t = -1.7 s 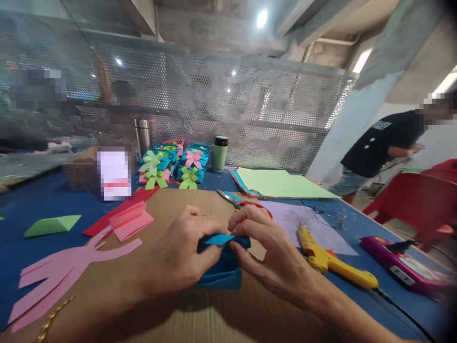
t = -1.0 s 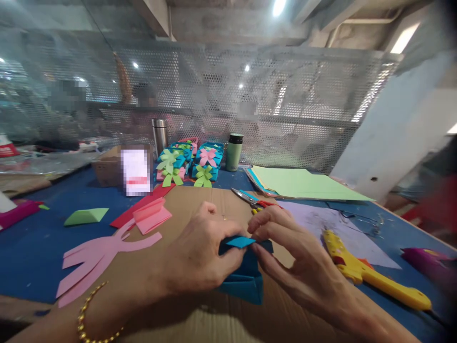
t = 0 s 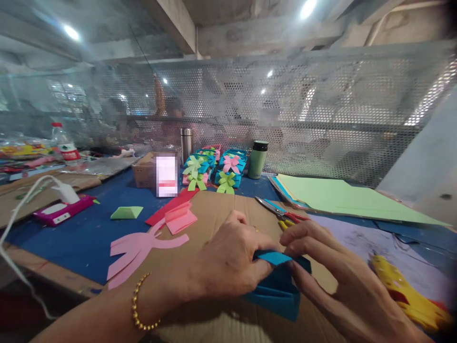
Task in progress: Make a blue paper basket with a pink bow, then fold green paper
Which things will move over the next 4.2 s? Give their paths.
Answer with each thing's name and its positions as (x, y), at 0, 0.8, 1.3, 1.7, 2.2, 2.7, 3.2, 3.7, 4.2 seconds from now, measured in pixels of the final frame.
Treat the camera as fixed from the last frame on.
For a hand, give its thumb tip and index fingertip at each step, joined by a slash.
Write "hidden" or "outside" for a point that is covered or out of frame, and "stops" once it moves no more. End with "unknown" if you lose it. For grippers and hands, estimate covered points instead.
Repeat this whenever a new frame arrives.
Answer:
blue paper basket: (278, 283) (279, 282) (279, 283) (279, 282) (272, 279) (269, 249) (273, 240) (269, 233) (280, 231)
left hand: (272, 261)/(280, 270) (270, 261)/(274, 270) (268, 263)/(271, 271) (267, 264)/(267, 270) (264, 260)/(266, 263) (256, 235)/(256, 206) (264, 236)/(269, 217) (268, 231)/(268, 215) (275, 232)/(275, 214)
right hand: (286, 259)/(285, 260) (286, 257)/(284, 261) (284, 259)/(282, 262) (284, 261)/(282, 260) (287, 258)/(288, 265) (299, 236)/(300, 245) (302, 234)/(301, 240) (304, 230)/(293, 222) (301, 236)/(285, 230)

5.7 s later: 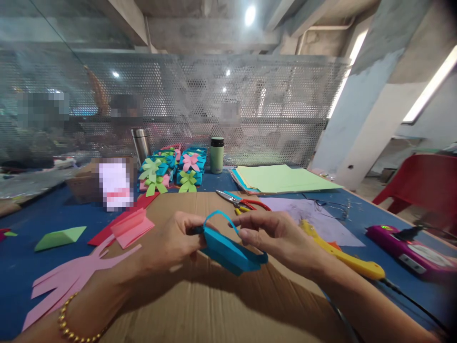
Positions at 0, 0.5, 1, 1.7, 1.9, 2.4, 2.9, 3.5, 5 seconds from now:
blue paper basket: (231, 249) (239, 279) (246, 285) (249, 291) (246, 280) (226, 236) (225, 235) (227, 235) (220, 219)
left hand: (222, 239)/(224, 249) (241, 259)/(243, 263) (242, 277)/(237, 279) (246, 269)/(241, 278) (241, 258)/(238, 263) (224, 226)/(222, 225) (225, 228)/(225, 224) (225, 240)/(222, 231) (208, 206)/(217, 209)
right hand: (236, 232)/(228, 234) (232, 233)/(230, 250) (229, 240)/(239, 260) (230, 240)/(238, 255) (235, 224)/(237, 243) (238, 220)/(230, 216) (237, 223)/(229, 217) (239, 221)/(232, 221) (251, 210)/(248, 217)

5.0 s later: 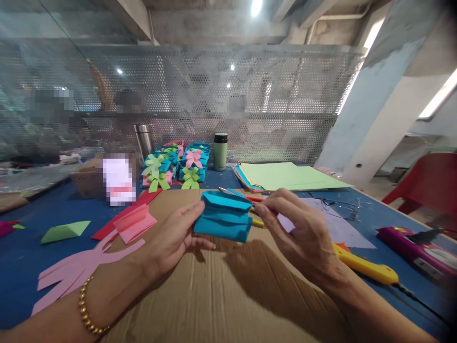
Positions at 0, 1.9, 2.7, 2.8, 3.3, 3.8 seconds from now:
blue paper basket: (224, 216) hidden (261, 243) (262, 242) (248, 268) (248, 274)
right hand: (256, 208)/(253, 215) (251, 210)/(245, 204) (264, 216)/(256, 199) (268, 219)/(259, 199) (248, 238)/(235, 224) (250, 238)/(232, 228)

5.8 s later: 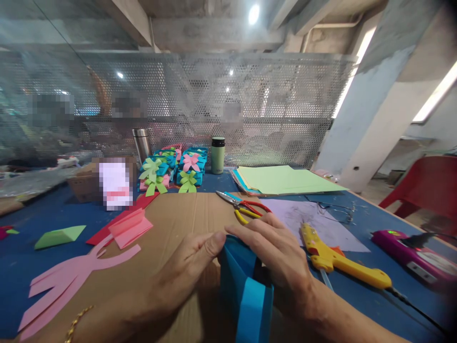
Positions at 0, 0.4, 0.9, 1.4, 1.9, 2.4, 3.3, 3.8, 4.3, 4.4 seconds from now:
blue paper basket: (245, 284) (237, 282) (235, 284) (241, 283) (245, 224) (225, 219) (212, 210) (234, 249) (236, 256) (237, 257)
right hand: (245, 251)/(227, 233) (244, 249)/(229, 239) (241, 256)/(226, 241) (244, 251)/(235, 244) (260, 219)/(255, 212) (247, 225)/(247, 231) (238, 221)/(234, 203) (248, 222)/(234, 205) (247, 232)/(234, 225) (246, 234)/(231, 225)

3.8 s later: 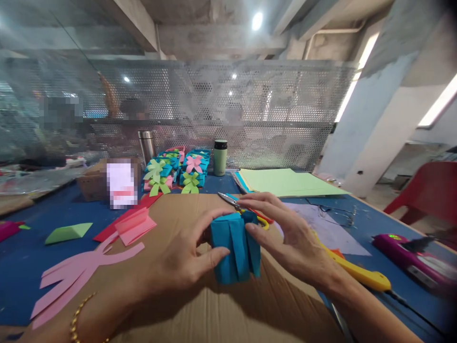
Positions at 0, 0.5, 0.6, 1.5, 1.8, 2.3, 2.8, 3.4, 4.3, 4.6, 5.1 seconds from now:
blue paper basket: (235, 247) (237, 254) (238, 255) (239, 267) (241, 269) (247, 274) (247, 275) (249, 280) (254, 280) (253, 285) (226, 218)
left hand: (231, 248)/(234, 213) (227, 245)/(231, 218) (227, 244)/(232, 216) (226, 236)/(236, 213) (227, 238)/(236, 212) (228, 247)/(238, 220) (229, 247)/(238, 219) (231, 249)/(239, 220) (232, 244)/(239, 236) (233, 243)/(231, 247) (207, 204)/(204, 202)
right hand: (249, 222)/(236, 205) (248, 231)/(236, 224) (247, 233)/(233, 224) (247, 234)/(233, 223) (242, 234)/(233, 227) (251, 231)/(240, 240) (250, 233)/(241, 241) (241, 237)/(229, 238) (243, 234)/(240, 238) (243, 243)/(237, 244) (249, 218)/(246, 206)

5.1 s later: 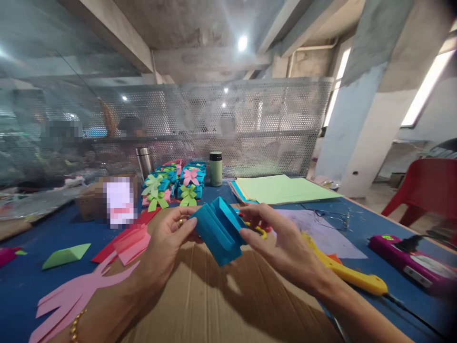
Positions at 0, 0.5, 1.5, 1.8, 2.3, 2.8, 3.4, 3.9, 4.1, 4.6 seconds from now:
blue paper basket: (221, 230) (224, 250) (219, 250) (219, 249) (223, 251) (223, 253) (217, 250) (220, 251) (220, 246) (219, 243)
left hand: (201, 217)/(199, 215) (218, 236)/(219, 231) (218, 252)/(221, 240) (219, 247)/(219, 237) (222, 247)/(221, 237) (222, 249)/(221, 241) (223, 250)/(222, 243) (220, 243)/(219, 241) (218, 240)/(218, 238) (220, 242)/(221, 234)
right hand: (242, 228)/(239, 217) (236, 239)/(226, 226) (234, 240)/(220, 231) (232, 241)/(219, 231) (236, 238)/(222, 231) (232, 242)/(220, 236) (233, 245)/(218, 241) (244, 235)/(227, 235) (244, 234)/(229, 234) (241, 242)/(222, 237)

